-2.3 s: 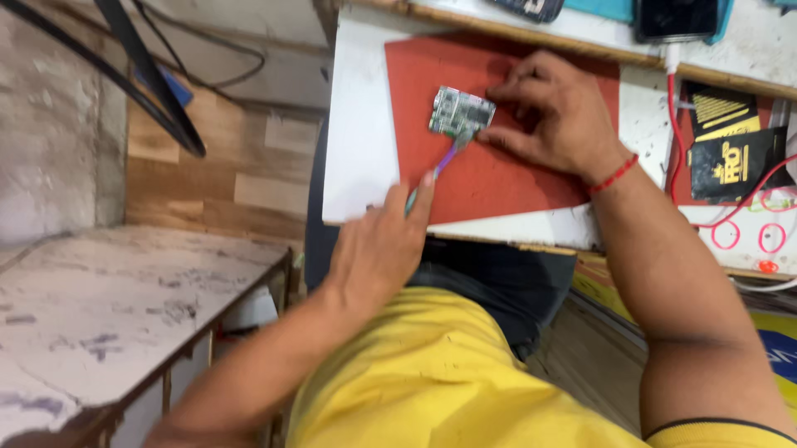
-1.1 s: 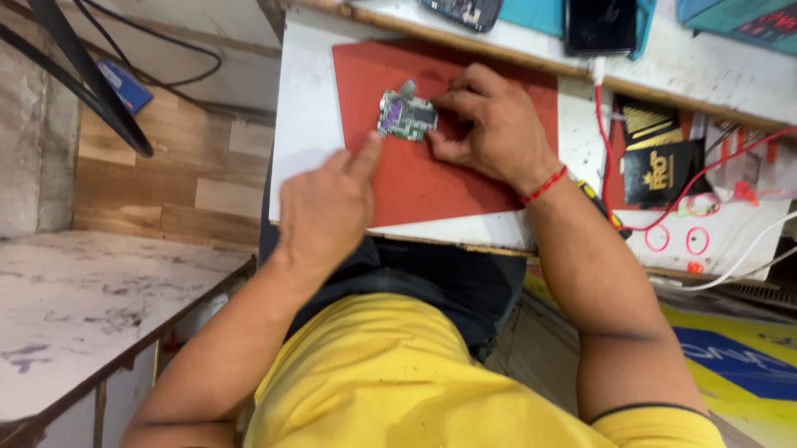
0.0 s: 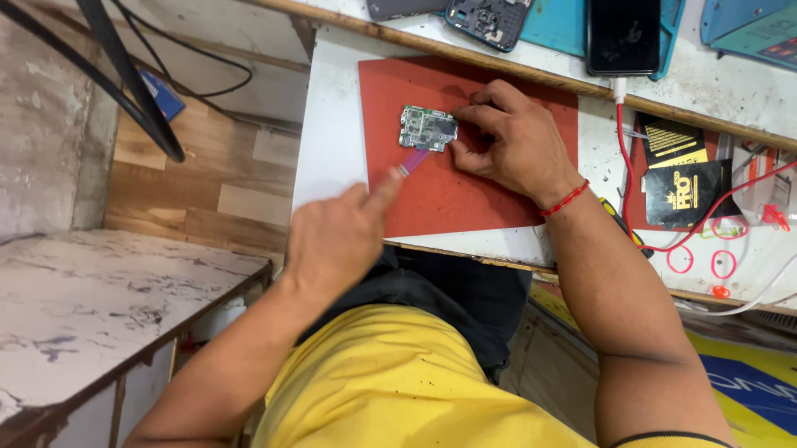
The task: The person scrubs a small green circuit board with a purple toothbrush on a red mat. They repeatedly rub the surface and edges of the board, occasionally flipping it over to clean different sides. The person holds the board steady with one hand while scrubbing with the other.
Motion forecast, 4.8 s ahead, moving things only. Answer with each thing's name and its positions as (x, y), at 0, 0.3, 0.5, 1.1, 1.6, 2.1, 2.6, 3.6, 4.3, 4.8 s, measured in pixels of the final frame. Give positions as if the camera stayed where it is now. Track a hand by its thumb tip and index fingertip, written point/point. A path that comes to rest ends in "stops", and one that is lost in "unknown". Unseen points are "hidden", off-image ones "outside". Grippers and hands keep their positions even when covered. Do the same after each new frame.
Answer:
purple and teal toothbrush: (406, 168) (388, 149) (388, 145) (404, 164) (411, 157) (404, 146) (390, 135) (392, 158) (385, 141) (384, 146)
left hand: (368, 211)/(395, 176) (361, 194)/(381, 158) (365, 190)/(381, 156) (376, 205)/(398, 168) (381, 197)/(403, 163) (376, 190)/(397, 153) (365, 176)/(383, 143) (368, 196)/(391, 159) (361, 181)/(380, 145) (356, 186)/(380, 146)

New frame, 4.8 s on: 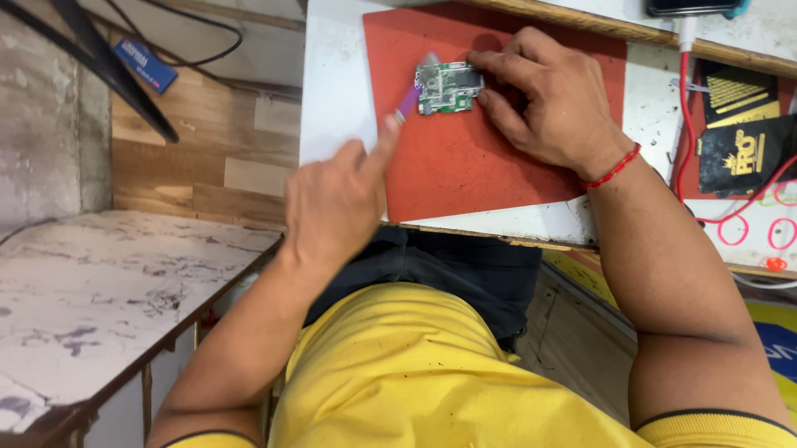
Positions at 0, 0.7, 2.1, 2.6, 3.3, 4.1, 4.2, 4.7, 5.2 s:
purple and teal toothbrush: (400, 115) (421, 125) (474, 82) (448, 99) (447, 105) (446, 90) (455, 102) (455, 106) (462, 84)
small green circuit board: (448, 87) (452, 80) (442, 102) (445, 96) (445, 96) (445, 96) (445, 96) (445, 96) (435, 107)
left hand: (371, 160)/(397, 114) (411, 170)/(408, 129) (430, 140)/(410, 93) outside (409, 221)/(394, 148) (540, 319)/(570, 264) (507, 256)/(529, 207) (428, 147)/(408, 75) (426, 144)/(411, 89)
right hand: (484, 94)/(477, 61) (487, 94)/(479, 54) (489, 158)/(470, 97) (467, 149)/(456, 113) (456, 152)/(452, 105) (458, 137)/(451, 88) (462, 164)/(452, 121) (463, 164)/(462, 112) (484, 161)/(463, 103)

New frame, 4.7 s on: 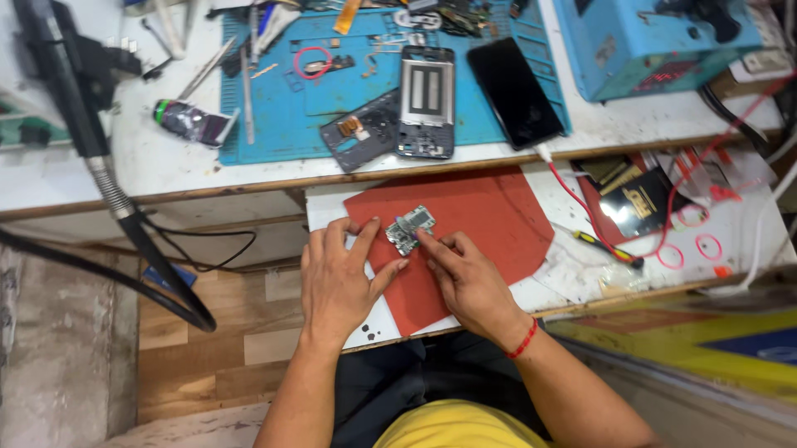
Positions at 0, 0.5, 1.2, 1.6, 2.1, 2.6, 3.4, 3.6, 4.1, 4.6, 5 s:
purple and teal toothbrush: (412, 229) (413, 213) (400, 237) (418, 221) (417, 225) (411, 245) (418, 231) (400, 234) (404, 228) (395, 225) (400, 247)
small green circuit board: (410, 229) (401, 232) (402, 234) (404, 235) (405, 236) (403, 247) (405, 229) (404, 226) (404, 233) stops
left hand: (403, 261)/(374, 220) (402, 259)/(379, 228) (399, 262)/(379, 230) (402, 263)/(379, 232) (404, 264)/(382, 235) (399, 280)/(379, 249) (401, 263)/(377, 233) (401, 263)/(380, 234) (398, 266)/(373, 235) (401, 269)/(375, 234) (401, 272)/(373, 231)
right hand: (433, 264)/(418, 231) (448, 257)/(418, 224) (440, 255)/(409, 226) (449, 263)/(420, 226) (455, 251)/(421, 223) (454, 277)/(419, 239) (459, 271)/(428, 233) (446, 265)/(409, 235) (448, 253)/(409, 237) (438, 261)/(406, 230) (444, 283)/(411, 252)

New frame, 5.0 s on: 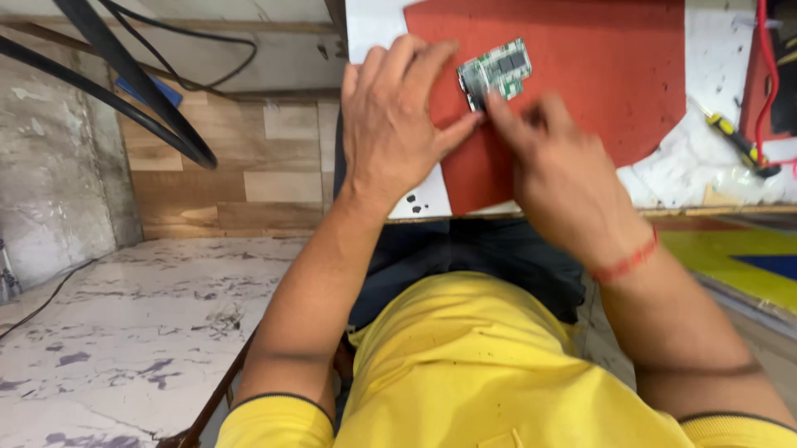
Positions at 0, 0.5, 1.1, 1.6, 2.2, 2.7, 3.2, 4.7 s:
purple and teal toothbrush: (481, 90) (475, 86) (514, 45) (496, 61) (520, 53) (488, 75) (481, 76) (518, 45)
left hand: (474, 128)/(453, 54) (468, 115)/(448, 59) (467, 117)/(447, 71) (468, 118)/(446, 72) (475, 115)/(450, 69) (481, 118)/(463, 60) (479, 111)/(460, 63) (477, 117)/(453, 76)
right hand: (532, 153)/(496, 101) (536, 141)/(494, 86) (540, 117)/(511, 67) (545, 110)/(509, 52) (550, 116)/(518, 72) (554, 112)/(510, 57) (534, 143)/(493, 85) (547, 121)/(512, 67)

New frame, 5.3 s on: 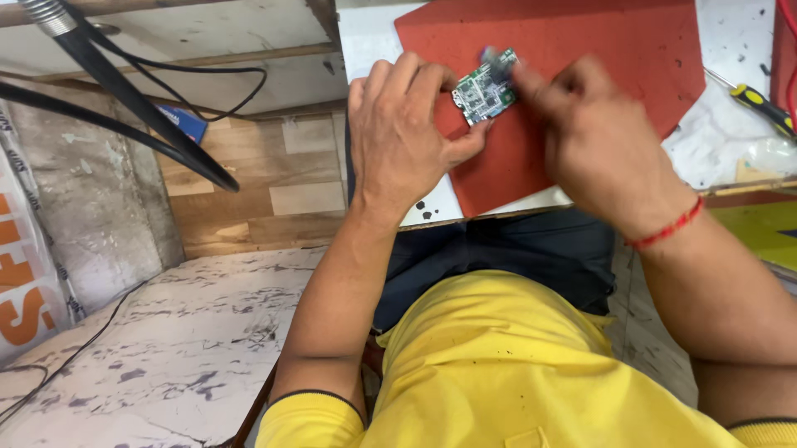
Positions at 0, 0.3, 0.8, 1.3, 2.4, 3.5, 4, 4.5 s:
purple and teal toothbrush: (503, 67) (497, 71) (477, 93) (471, 112) (510, 74) (500, 92) (506, 88) (501, 96)
left hand: (477, 132)/(448, 95) (481, 132)/(452, 95) (478, 132)/(447, 100) (474, 129)/(447, 91) (482, 136)/(448, 102) stops
right hand: (555, 135)/(509, 87) (549, 119)/(509, 74) (546, 140)/(503, 89) (554, 121)/(493, 90) (559, 138)/(523, 76) (546, 155)/(506, 104) stops

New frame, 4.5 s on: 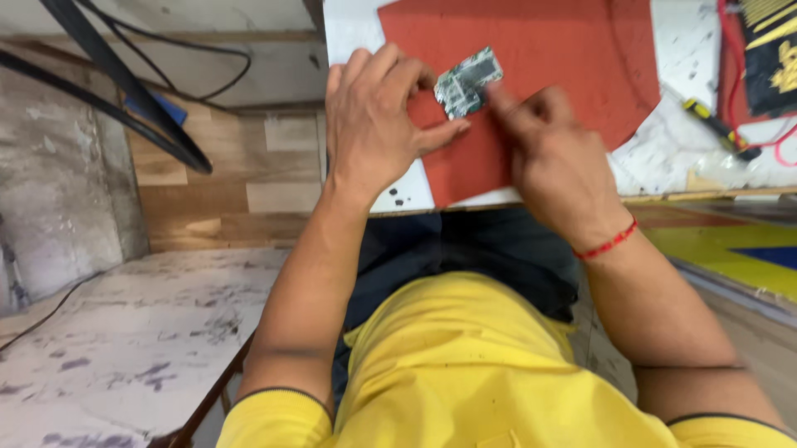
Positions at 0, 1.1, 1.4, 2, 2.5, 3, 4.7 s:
purple and teal toothbrush: (481, 87) (504, 53) (480, 85) (467, 100) (473, 80) (459, 94) (498, 79)
right hand: (518, 149)/(484, 96) (540, 109)/(517, 52) (522, 141)/(487, 87) (528, 144)/(489, 93) (523, 129)/(486, 83) (514, 143)/(471, 91) (535, 132)/(491, 94)

